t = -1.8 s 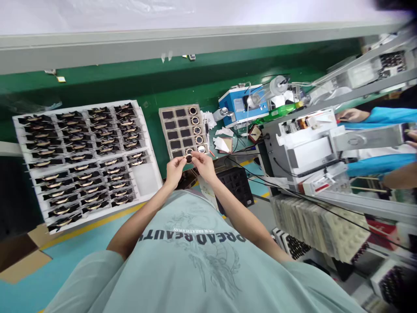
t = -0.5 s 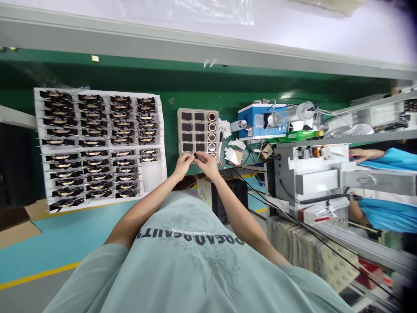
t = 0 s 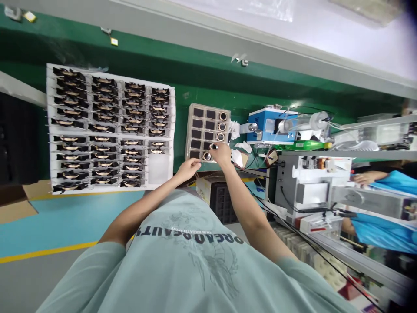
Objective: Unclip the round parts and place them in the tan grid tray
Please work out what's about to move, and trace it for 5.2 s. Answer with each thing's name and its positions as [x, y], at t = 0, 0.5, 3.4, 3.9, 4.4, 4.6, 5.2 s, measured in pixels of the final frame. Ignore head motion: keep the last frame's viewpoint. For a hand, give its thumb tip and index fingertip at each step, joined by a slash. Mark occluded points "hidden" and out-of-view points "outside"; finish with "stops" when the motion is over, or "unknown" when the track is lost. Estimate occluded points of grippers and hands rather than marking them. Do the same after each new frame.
round gold-rimmed part: [156, 146] [156, 146] [233, 168] [243, 198] [253, 208] [247, 208] [250, 184]
round gold-rimmed part: [156, 150] [156, 150] hidden hidden hidden [244, 196] [247, 177]
black binder clip: [151, 147] [151, 147] [226, 163] [236, 182] [250, 192] [261, 195] hidden
black binder clip: [162, 148] [162, 148] [241, 173] hidden hidden hidden hidden
left hand: [200, 165]/[202, 163] [164, 169]/[166, 165] [239, 174]/[231, 163] [244, 199]/[240, 177] [250, 208]/[255, 192] [247, 208]/[250, 193] [253, 186]/[247, 176]
right hand: [212, 151]/[212, 146] [207, 149]/[209, 149] [218, 186]/[222, 178] [263, 186]/[249, 184] [268, 195]/[250, 191] [277, 195]/[259, 194] [244, 185]/[247, 175]

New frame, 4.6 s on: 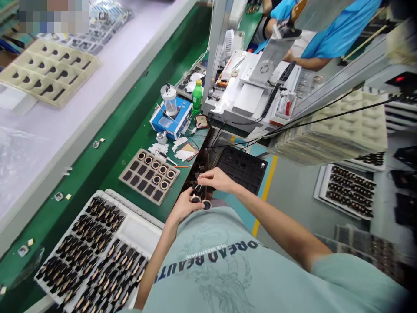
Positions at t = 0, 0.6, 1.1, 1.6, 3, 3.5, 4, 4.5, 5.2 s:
round gold-rimmed part: [206, 204] [198, 180] [219, 145] [217, 149] [152, 185] [150, 188] [151, 186] [151, 188] [150, 189]
round gold-rimmed part: [195, 200] [191, 179] [202, 153] [196, 158] [116, 259] [111, 266] [114, 264] [115, 267] [115, 264]
left hand: [204, 206]/[201, 189] [198, 181]/[192, 177] [204, 156]/[200, 155] [196, 157]/[193, 156] [146, 231]/[150, 229] [143, 235]/[147, 233] [145, 234]/[148, 232] [146, 236]/[149, 234] [144, 232]/[148, 229]
right hand: [197, 181]/[199, 186] [196, 186]/[190, 178] [217, 146]/[215, 147] [218, 150]/[213, 150] [157, 183]/[159, 181] [153, 187]/[157, 182] [155, 184]/[156, 180] [156, 186]/[157, 182] [152, 187]/[157, 182]

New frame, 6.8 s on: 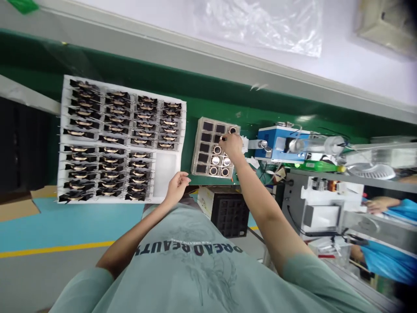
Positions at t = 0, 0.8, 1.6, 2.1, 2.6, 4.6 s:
round gold-rimmed part: [167, 144] [167, 144] hidden hidden [286, 208] [255, 227]
black binder clip: [162, 144] hidden hidden hidden [285, 199] [252, 212]
left hand: [188, 180]/[188, 177] [172, 160]/[174, 154] [188, 151]/[179, 150] [283, 145]/[267, 135] [302, 212]/[283, 190] [250, 220]/[249, 204]
right hand: [223, 141]/[222, 138] [221, 146]/[220, 145] [226, 208]/[220, 209] unknown

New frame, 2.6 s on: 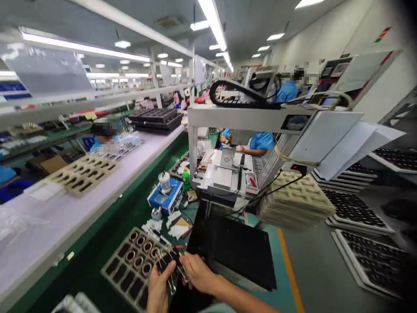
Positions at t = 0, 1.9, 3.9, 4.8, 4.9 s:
round gold-rimmed part: [173, 263] [200, 297] [141, 253] [135, 260] [134, 259]
black binder clip: [164, 263] [189, 290] hidden hidden hidden
left hand: [172, 258]/[167, 252] [199, 295]/[194, 276] outside outside outside

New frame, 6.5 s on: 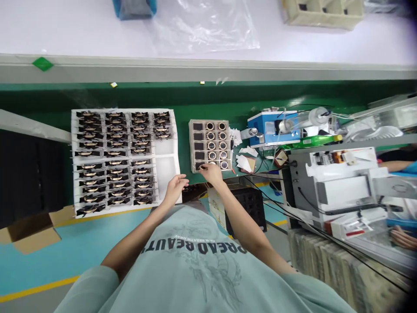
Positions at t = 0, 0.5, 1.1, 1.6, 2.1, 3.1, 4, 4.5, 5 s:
round gold-rimmed part: [163, 134] [163, 134] [162, 132] [164, 128] [233, 168] [245, 186] [249, 203] [249, 206] [246, 189]
round gold-rimmed part: hidden hidden hidden hidden hidden hidden hidden [237, 194] [240, 182]
black binder clip: [158, 135] [158, 135] hidden hidden [226, 164] [244, 181] [238, 190] [252, 193] hidden
black binder clip: [168, 134] [168, 134] [168, 133] [169, 127] [241, 168] [257, 185] hidden hidden hidden
left hand: [187, 181]/[186, 176] [178, 184]/[177, 182] [166, 135]/[166, 131] [169, 135]/[167, 133] [235, 175]/[229, 168] [259, 188]/[248, 180] [247, 205]/[242, 184] [245, 207]/[245, 189] [250, 192]/[242, 182]
right hand: [200, 170]/[201, 167] [198, 170]/[200, 166] [201, 168]/[202, 166] [210, 180]/[208, 176] [243, 169]/[232, 172] [234, 198]/[233, 206] [266, 189]/[254, 184] [263, 191]/[249, 188] [239, 193]/[244, 179]

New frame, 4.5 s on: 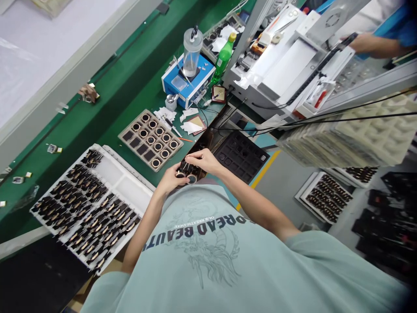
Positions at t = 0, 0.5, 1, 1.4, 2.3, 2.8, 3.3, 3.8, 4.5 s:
round gold-rimmed part: [192, 178] [193, 161] [227, 128] [216, 129] [150, 162] [151, 165] [151, 167] [137, 171] [137, 171]
round gold-rimmed part: [180, 176] [183, 161] [201, 141] [204, 144] [137, 188] [140, 203] [137, 206] [132, 194] [139, 179]
left hand: [190, 181]/[188, 164] [194, 162]/[189, 157] [206, 136]/[203, 136] [208, 137]/[207, 138] [140, 182]/[141, 180] [142, 198]/[144, 195] [139, 201]/[141, 199] [126, 193]/[132, 188] [139, 178]/[141, 175]
right hand: [186, 160]/[185, 163] [191, 168]/[187, 155] [226, 126]/[224, 124] [221, 127]/[213, 124] [151, 165]/[151, 161] [152, 167]/[155, 163] [153, 168]/[156, 163] [140, 182]/[143, 178] [134, 178]/[139, 170]

